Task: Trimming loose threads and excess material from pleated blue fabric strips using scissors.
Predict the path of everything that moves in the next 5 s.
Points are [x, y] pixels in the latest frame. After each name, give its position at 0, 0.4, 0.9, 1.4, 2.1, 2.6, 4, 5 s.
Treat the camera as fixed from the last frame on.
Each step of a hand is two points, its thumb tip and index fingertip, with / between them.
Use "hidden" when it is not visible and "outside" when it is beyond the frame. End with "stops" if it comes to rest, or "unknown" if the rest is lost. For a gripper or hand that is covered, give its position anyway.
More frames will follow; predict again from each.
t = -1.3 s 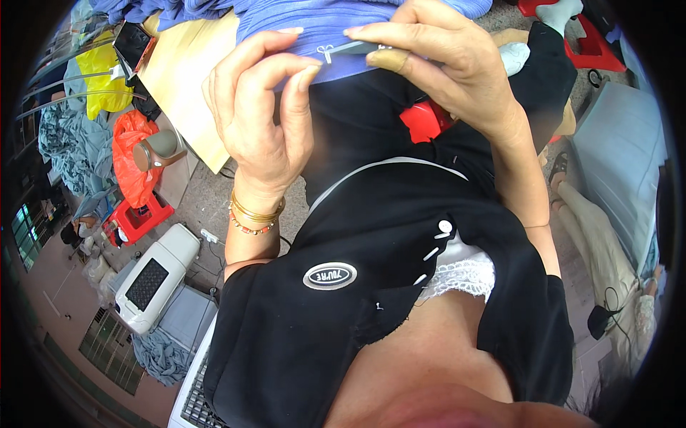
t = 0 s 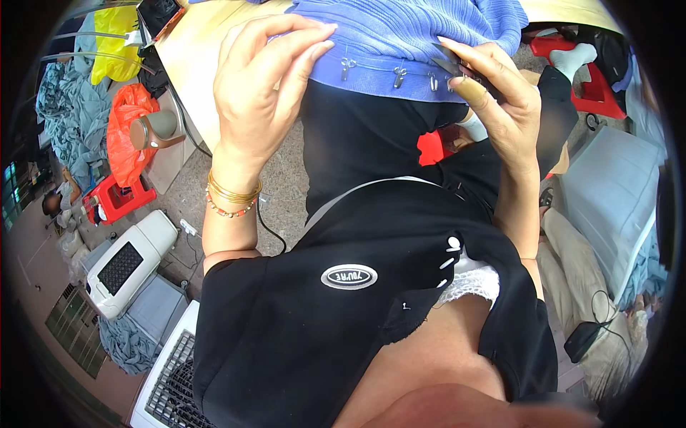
small metal thread snips: [463, 71] [415, 60] [382, 59] [491, 54] [448, 82] [423, 72] [473, 94] [447, 85]
left hand: [322, 47]/[328, 29] [306, 41]/[309, 29] [301, 49]/[304, 37] [360, 68]/[371, 50] [370, 46]/[394, 27] [363, 47]/[387, 29] [392, 75]/[393, 69] [394, 76]/[394, 72]
right hand: [448, 88]/[442, 46] [427, 83]/[402, 37] [395, 72]/[383, 31] [474, 70]/[472, 32] [443, 95]/[458, 67] [425, 87]/[419, 47] [463, 113]/[480, 90] [444, 95]/[445, 61]

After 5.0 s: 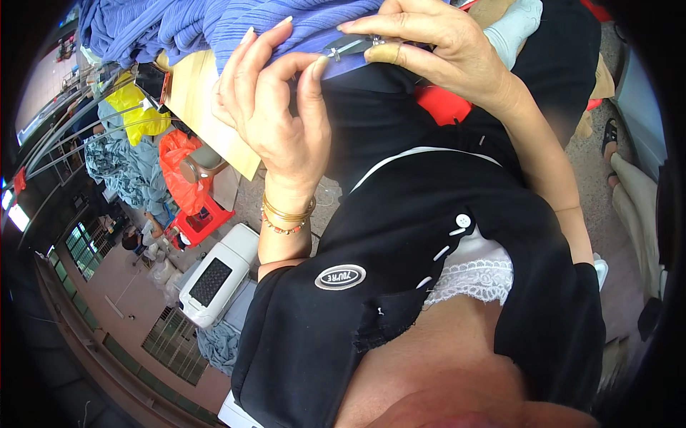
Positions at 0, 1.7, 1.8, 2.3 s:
small metal thread snips: [371, 43] outside outside [362, 9]
left hand: [321, 62]/[314, 60] [260, 96]/[243, 82] [284, 88]/[253, 67] [283, 89]/[271, 82]
right hand: [375, 54]/[351, 21] [344, 11]/outside [336, 20]/outside [360, 34]/outside

